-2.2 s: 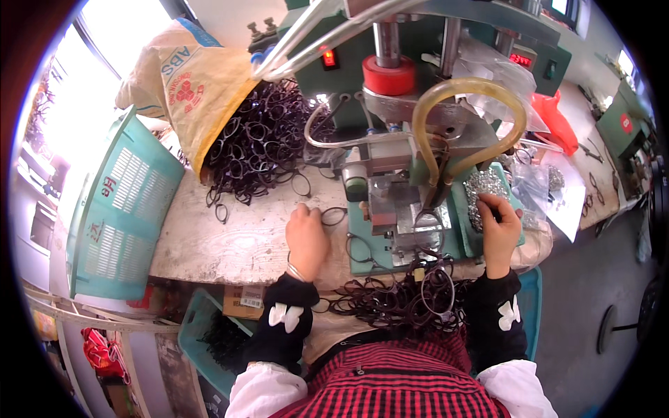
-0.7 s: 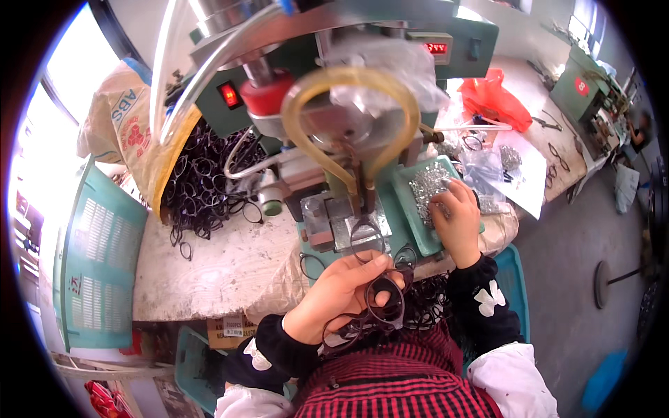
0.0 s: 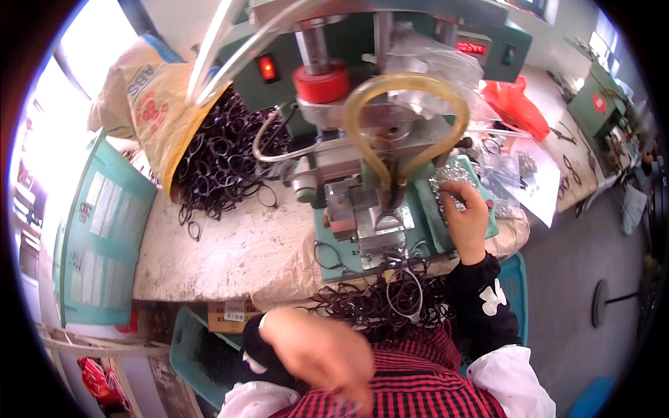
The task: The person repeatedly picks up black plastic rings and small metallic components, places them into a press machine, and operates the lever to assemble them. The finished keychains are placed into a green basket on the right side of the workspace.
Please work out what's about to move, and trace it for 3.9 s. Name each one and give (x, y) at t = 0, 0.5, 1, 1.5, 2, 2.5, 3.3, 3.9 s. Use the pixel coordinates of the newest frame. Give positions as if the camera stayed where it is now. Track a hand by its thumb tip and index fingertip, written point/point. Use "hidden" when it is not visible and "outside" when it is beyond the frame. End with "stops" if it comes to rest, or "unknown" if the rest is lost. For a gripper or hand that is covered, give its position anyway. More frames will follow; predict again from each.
dark plastic eyeglass frame: (340, 264) (299, 289) (266, 254) (407, 281) (400, 261) (400, 261) (400, 261) hidden
dark plastic eyeglass frame: (263, 194) (263, 194) (263, 194) (263, 194) (263, 194) (271, 196) (253, 208) (406, 280)
left hand: (349, 388)/(371, 391) (304, 285)/(320, 282) (238, 233)/(271, 240) (407, 249)/(411, 262) (351, 307)/(347, 289) (263, 186)/(258, 186) (247, 193)/(250, 191) (408, 247)/(414, 265)
right hand: (448, 193)/(448, 187) (457, 232)/(459, 224) (397, 209)/(407, 179) (453, 206)/(458, 194) (473, 209)/(473, 205) (468, 214)/(469, 209) (399, 206)/(411, 174) (458, 208)/(461, 202)

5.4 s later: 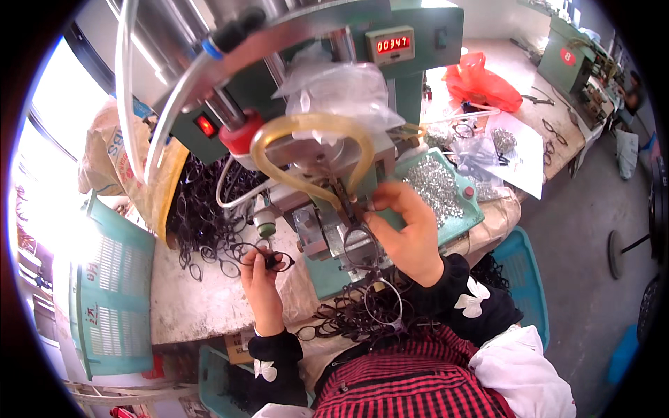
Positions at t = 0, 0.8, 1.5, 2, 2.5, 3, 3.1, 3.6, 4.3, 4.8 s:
dark plastic eyeglass frame: (264, 258) (379, 278) (379, 274) (379, 274) (379, 274) hidden hidden hidden hidden hidden
dark plastic eyeglass frame: hidden hidden hidden (213, 255) (244, 249) (370, 276) stops
dark plastic eyeglass frame: hidden hidden hidden hidden hidden hidden hidden (240, 252) (241, 251) (259, 248)
left hand: (255, 254)/(258, 248) (368, 284)/(388, 276) (171, 276)/(167, 269) (211, 250)/(219, 253) (232, 252)/(236, 243) (365, 280)/(379, 273) (367, 279)/(387, 275) (332, 305)/(335, 295) (249, 255)/(250, 249) (252, 248)/(255, 241)
right hand: (371, 216)/(376, 190) (437, 202)/(438, 195) (455, 183)/(453, 179) (456, 213)/(455, 204) (371, 217)/(382, 175) (410, 204)/(404, 187) (435, 202)/(437, 192) (420, 189)/(419, 181) (442, 203)/(442, 195) (370, 219)/(378, 186)

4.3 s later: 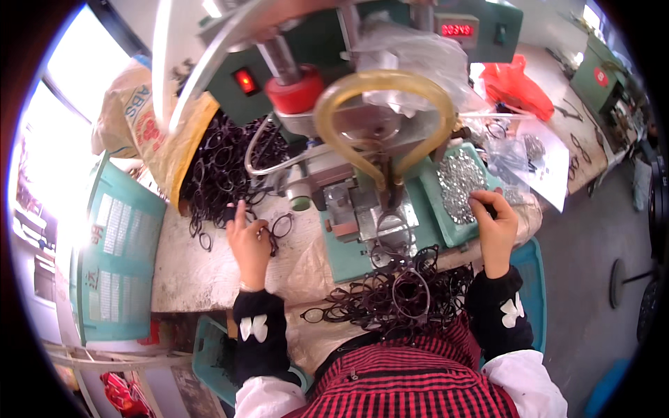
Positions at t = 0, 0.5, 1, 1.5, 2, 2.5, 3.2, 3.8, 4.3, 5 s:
dark plastic eyeglass frame: (254, 225) (276, 224) (400, 267) (400, 266) (400, 266) (400, 266) hidden hidden hidden hidden
dark plastic eyeglass frame: hidden hidden (282, 237) (282, 237) (274, 231) (269, 232) (400, 316) (403, 262) stops
dark plastic eyeglass frame: hidden hidden hidden hidden hidden hidden (269, 234) (269, 234) (270, 231) (239, 227)
left hand: (262, 230)/(264, 224) (268, 223)/(272, 216) (389, 279)/(412, 266) (371, 297)/(377, 292) (274, 232)/(272, 227) (255, 213)/(266, 214) (397, 277)/(405, 304) (404, 296)/(418, 314) (273, 234)/(275, 226) (237, 228)/(238, 229)
right hand: (470, 199)/(471, 191) (401, 206)/(413, 173) (449, 195)/(450, 183) (459, 179)/(458, 172) (457, 191)/(458, 184) (418, 204)/(420, 183) (412, 217)/(412, 177) (474, 195)/(472, 187) (452, 174)/(450, 165) (406, 200)/(412, 180)

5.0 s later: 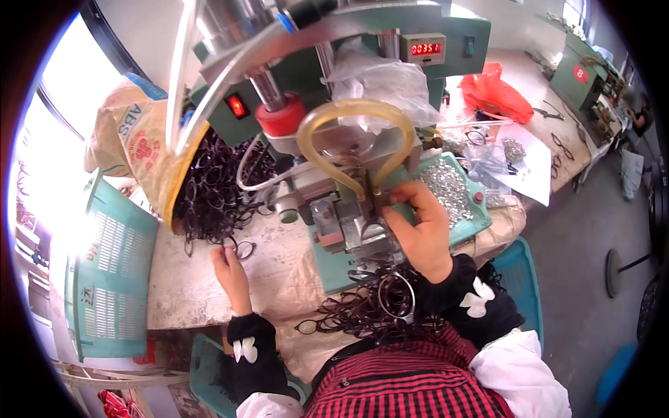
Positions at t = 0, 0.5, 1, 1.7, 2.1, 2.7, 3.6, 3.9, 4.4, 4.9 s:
dark plastic eyeglass frame: (230, 246) (280, 293) (393, 271) (394, 266) (394, 266) hidden hidden hidden hidden hidden
dark plastic eyeglass frame: hidden (266, 266) (266, 266) (266, 266) (267, 260) (235, 267) (391, 271) stops
dark plastic eyeglass frame: hidden hidden hidden hidden hidden hidden (263, 209) (263, 209) (254, 221) (265, 270)
left hand: (228, 247)/(229, 248) (290, 287)/(303, 291) (392, 253)/(406, 264) (310, 219)/(269, 192) (263, 259)/(246, 253) (242, 266)/(247, 232) (386, 283)/(406, 263) (259, 251)/(255, 242) (256, 232)/(249, 232) (276, 268)/(265, 258)
right hand: (388, 211)/(392, 191) (382, 227)/(384, 192) (443, 206)/(446, 201) (440, 194)/(439, 189) (456, 224)/(458, 217) (377, 216)/(385, 178) (434, 201)/(433, 197) (454, 207)/(453, 203) (459, 218)/(459, 212) (384, 211)/(390, 184)

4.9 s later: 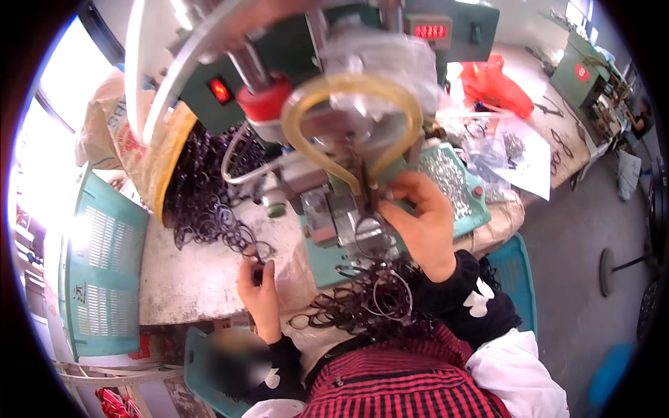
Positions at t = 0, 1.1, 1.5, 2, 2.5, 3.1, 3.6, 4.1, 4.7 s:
dark plastic eyeglass frame: (257, 261) (387, 268) (386, 266) (386, 266) (386, 266) hidden hidden hidden hidden
dark plastic eyeglass frame: hidden hidden hidden (226, 228) (230, 234) (384, 265) stops
dark plastic eyeglass frame: hidden hidden hidden hidden hidden hidden (237, 257) (237, 247) (230, 236)
left hand: (269, 259)/(257, 248) (379, 310)/(379, 273) (321, 358)/(326, 342) (238, 242)/(237, 226) (230, 238)/(232, 225) (367, 274)/(392, 259) (393, 286)/(392, 253) (254, 261)/(247, 245) (236, 230)/(234, 216)
right hand: (383, 202)/(390, 174) (444, 187)/(446, 180) (452, 182)/(450, 174) (475, 207)/(477, 201) (385, 207)/(393, 177) (413, 196)/(412, 177) (457, 180)/(456, 174) (442, 172)/(440, 164) (409, 195)/(411, 173)

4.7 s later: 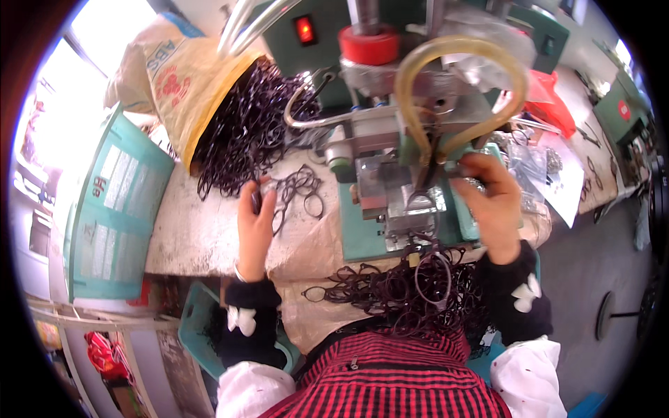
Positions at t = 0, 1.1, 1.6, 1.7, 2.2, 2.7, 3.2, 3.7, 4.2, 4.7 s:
dark plastic eyeglass frame: (261, 194) (424, 251) (430, 246) (430, 246) (430, 246) (430, 246) hidden hidden hidden hidden
dark plastic eyeglass frame: hidden hidden (258, 198) (258, 198) (278, 185) (277, 181) (288, 185) (413, 279) (423, 244) (419, 248)
left hand: (268, 190)/(267, 176) (419, 254)/(436, 245) (429, 333)/(436, 274) (401, 346)/(415, 307) (293, 190)/(295, 186) (270, 169)/(274, 170) (271, 172)/(280, 172) (430, 234)/(434, 254) (410, 217)/(442, 235) (445, 281)/(457, 262)
right hand: (457, 184)/(462, 162) (484, 186)/(487, 182) (488, 190)/(492, 186) (490, 186)/(494, 181) (499, 204)/(502, 196) (432, 188)/(446, 161) (434, 218)/(444, 172) (482, 193)/(487, 193) (464, 181)/(465, 176) (471, 175)/(472, 168)

